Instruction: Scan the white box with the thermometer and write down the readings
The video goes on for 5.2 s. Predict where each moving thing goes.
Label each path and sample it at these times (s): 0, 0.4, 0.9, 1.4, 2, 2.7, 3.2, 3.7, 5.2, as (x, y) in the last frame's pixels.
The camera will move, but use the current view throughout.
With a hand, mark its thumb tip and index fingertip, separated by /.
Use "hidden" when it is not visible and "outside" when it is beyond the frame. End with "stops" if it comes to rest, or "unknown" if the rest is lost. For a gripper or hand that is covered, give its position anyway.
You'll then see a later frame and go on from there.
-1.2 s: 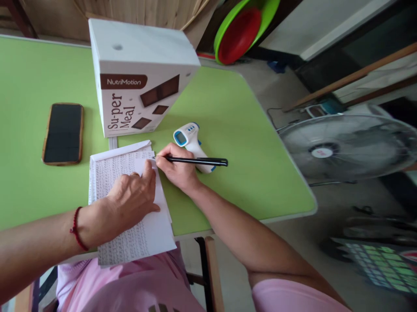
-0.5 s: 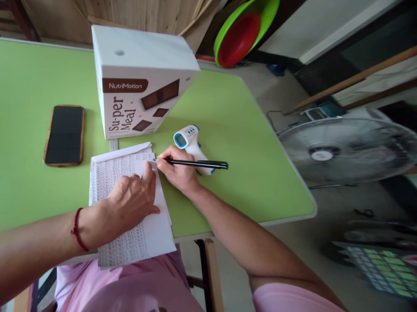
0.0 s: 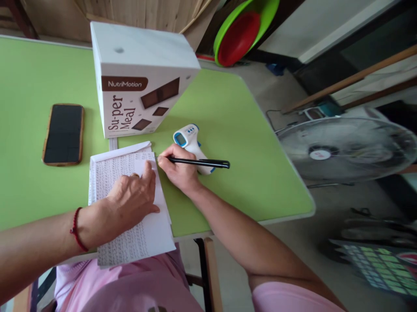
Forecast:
white NutriMotion Super Meal box: (139, 82) (139, 82) (139, 82) (139, 82) (139, 82) (139, 82) (136, 85) (154, 95) (156, 95)
white and blue infrared thermometer: (192, 146) (192, 146) (192, 146) (192, 146) (192, 146) (192, 146) (192, 146) (205, 129) (166, 156)
black pen: (194, 162) (196, 162) (194, 161) (195, 161) (185, 167) (143, 173) (129, 180) stops
left hand: (155, 202)/(152, 170) (154, 203)/(155, 172) (154, 202)/(154, 173) (154, 202)/(154, 173) (144, 214)/(134, 179) (110, 147)/(90, 144) (119, 131)/(108, 104) (137, 127)/(126, 123) (139, 136)/(129, 124)
right hand: (161, 156)/(164, 161) (162, 156)/(166, 162) (160, 156)/(163, 162) (162, 155)/(165, 160) (172, 147)/(169, 137) (157, 171)/(153, 167) (149, 182)/(150, 167) (192, 135)/(196, 135) (154, 160)/(151, 161)

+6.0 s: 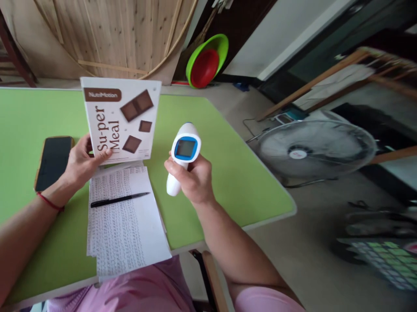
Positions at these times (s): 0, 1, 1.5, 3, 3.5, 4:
white and blue infrared thermometer: (181, 157) (171, 160) (169, 162) stops
black pen: (121, 199) (121, 199) (121, 199) (164, 175) stops
left hand: (115, 151)/(106, 143) (101, 147)/(69, 118) (151, 262)/(151, 247) (150, 223)/(141, 195) stops
right hand: (165, 163)/(172, 164) (162, 167)/(171, 165) (160, 169)/(169, 163) (141, 174)/(144, 179) stops

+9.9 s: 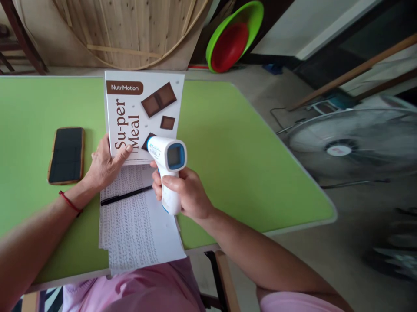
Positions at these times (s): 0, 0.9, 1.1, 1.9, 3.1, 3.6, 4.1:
white NutriMotion Super Meal box: (143, 117) (146, 119) (146, 119) (131, 109) stops
white and blue infrared thermometer: (169, 170) (163, 173) (161, 174) (212, 149) (184, 157) stops
black pen: (129, 194) (129, 194) (129, 194) (129, 194) (131, 194) (209, 132) (186, 170)
left hand: (132, 145)/(122, 141) (135, 149)/(128, 143) (135, 150)/(126, 139) (126, 140)/(111, 127) (176, 240)/(165, 239) (163, 218)/(157, 188) (159, 218)/(152, 182)
right hand: (159, 177)/(156, 177) (156, 179)/(149, 175) (153, 183)/(147, 177) (189, 155)/(194, 153) (156, 179)/(153, 173) (172, 159)/(175, 160) (157, 166)/(162, 172)

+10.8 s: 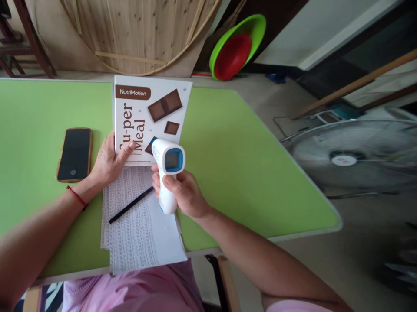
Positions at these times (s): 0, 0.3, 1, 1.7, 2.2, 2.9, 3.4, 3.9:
white NutriMotion Super Meal box: (150, 120) (150, 120) (151, 120) (147, 121) (136, 106) (142, 111) stops
white and blue infrared thermometer: (168, 172) (168, 171) (166, 173) (214, 151) (196, 148) (195, 157) stops
black pen: (134, 203) (134, 203) (134, 203) (134, 203) (134, 203) (132, 205) (205, 162) (194, 170)
left hand: (134, 142)/(130, 138) (135, 142)/(129, 137) (137, 144)/(129, 140) (135, 142)/(129, 137) (129, 138)/(118, 127) (134, 155)/(118, 137) (163, 211)/(160, 187) (159, 213)/(158, 184)
right hand: (162, 178)/(156, 178) (162, 177)/(153, 174) (158, 178)/(153, 175) (195, 154)/(200, 154) (185, 153)/(195, 155) (146, 196)/(143, 197) (173, 161)/(175, 160) (164, 168)/(168, 174)

